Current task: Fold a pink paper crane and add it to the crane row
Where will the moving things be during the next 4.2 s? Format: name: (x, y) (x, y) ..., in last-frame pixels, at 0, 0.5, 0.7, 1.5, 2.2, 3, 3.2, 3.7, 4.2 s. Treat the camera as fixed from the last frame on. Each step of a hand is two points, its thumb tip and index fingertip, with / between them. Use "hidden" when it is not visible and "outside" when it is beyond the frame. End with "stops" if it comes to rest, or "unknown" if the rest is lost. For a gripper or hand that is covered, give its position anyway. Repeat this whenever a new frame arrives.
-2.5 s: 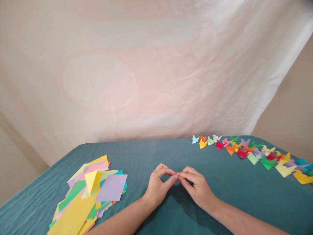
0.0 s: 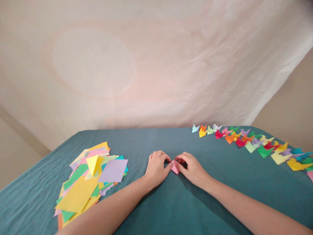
left hand: (172, 163)/(171, 163) (172, 164)/(177, 161) (172, 164)/(177, 162) (171, 166)/(176, 160) (171, 166)/(175, 161) (172, 171)/(176, 160) (175, 176)/(176, 160) (175, 180)/(176, 160) (175, 181)/(175, 159)
right hand: (177, 162)/(175, 162) (178, 163)/(177, 163) (179, 164)/(175, 165) (179, 168)/(174, 168) (183, 174)/(174, 173) (194, 179)/(177, 180) (198, 179)/(180, 181) (194, 161)/(180, 163) (182, 172)/(174, 172)

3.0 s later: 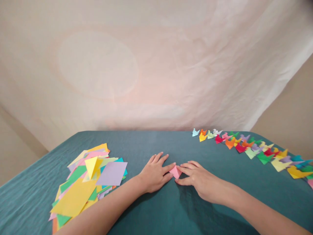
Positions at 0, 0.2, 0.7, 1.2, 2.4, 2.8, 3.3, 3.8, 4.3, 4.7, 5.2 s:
left hand: (173, 175)/(176, 164) (175, 181)/(176, 164) (175, 185)/(176, 164) (175, 185)/(176, 163) (176, 193)/(171, 171) (178, 189)/(174, 173) (176, 184)/(172, 176) (177, 182)/(170, 176) (177, 183)/(173, 180) (180, 188)/(177, 177) (183, 196)/(177, 176)
right hand: (195, 184)/(178, 185) (199, 185)/(180, 186) (194, 166)/(180, 167) (183, 176)/(174, 176) (186, 182)/(174, 181) (189, 182)/(174, 181) (192, 190)/(178, 181) (193, 181)/(179, 179) (188, 178)/(182, 180) (181, 174)/(177, 174) (180, 169)/(175, 168)

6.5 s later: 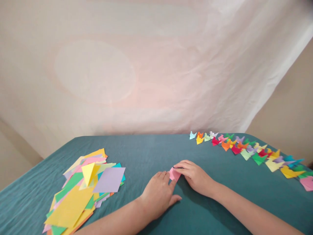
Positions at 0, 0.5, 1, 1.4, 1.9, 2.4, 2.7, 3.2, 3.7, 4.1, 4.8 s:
left hand: (181, 200)/(176, 179) (180, 204)/(176, 183) (178, 193)/(173, 184) (179, 190)/(176, 180) (172, 176)/(175, 175) (176, 190)/(175, 174) (172, 195)/(173, 178) (170, 180)/(171, 174) (169, 176)/(171, 177) stops
right hand: (184, 174)/(174, 173) (181, 176)/(173, 176) (184, 176)/(174, 177) (185, 173)/(174, 170) (186, 173)/(173, 171) (184, 178)/(173, 177) (186, 175)/(174, 178) (184, 175)/(175, 173) (177, 175)/(174, 175) stops

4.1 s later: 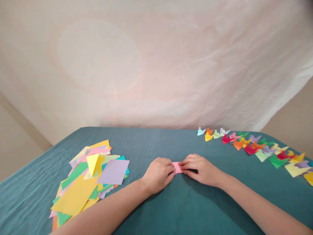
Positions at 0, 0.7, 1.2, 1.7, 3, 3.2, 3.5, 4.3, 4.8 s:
left hand: (176, 174)/(176, 175) (176, 173)/(177, 175) (176, 175)/(175, 176) (176, 177)/(175, 176) (181, 192)/(179, 175) stops
right hand: (186, 172)/(181, 172) (184, 171)/(181, 172) (182, 167)/(181, 170) (180, 163)/(182, 168) stops

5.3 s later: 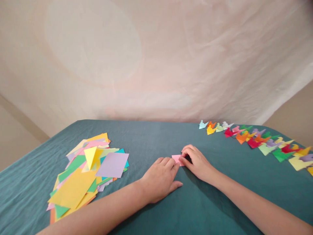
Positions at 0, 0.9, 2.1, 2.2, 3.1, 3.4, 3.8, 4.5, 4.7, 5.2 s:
right hand: (182, 158)/(183, 159) (191, 162)/(181, 164) (189, 162)/(182, 164) (189, 162)/(182, 163) (187, 167)/(180, 165) (187, 166)/(180, 165) (186, 166)/(180, 166) (187, 164)/(181, 165) (189, 163)/(182, 163) (194, 160)/(183, 159)

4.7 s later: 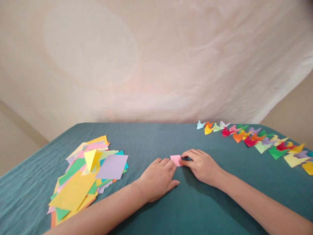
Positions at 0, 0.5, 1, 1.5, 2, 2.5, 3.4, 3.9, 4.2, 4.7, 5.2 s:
left hand: (180, 184)/(176, 170) (180, 184)/(176, 171) (175, 177)/(175, 170) (170, 169)/(179, 166) (168, 172)/(179, 167) (170, 172)/(179, 166) (169, 174)/(173, 172) (169, 169)/(175, 167) (169, 171)/(177, 168) (167, 171)/(177, 167) (170, 170)/(178, 163)

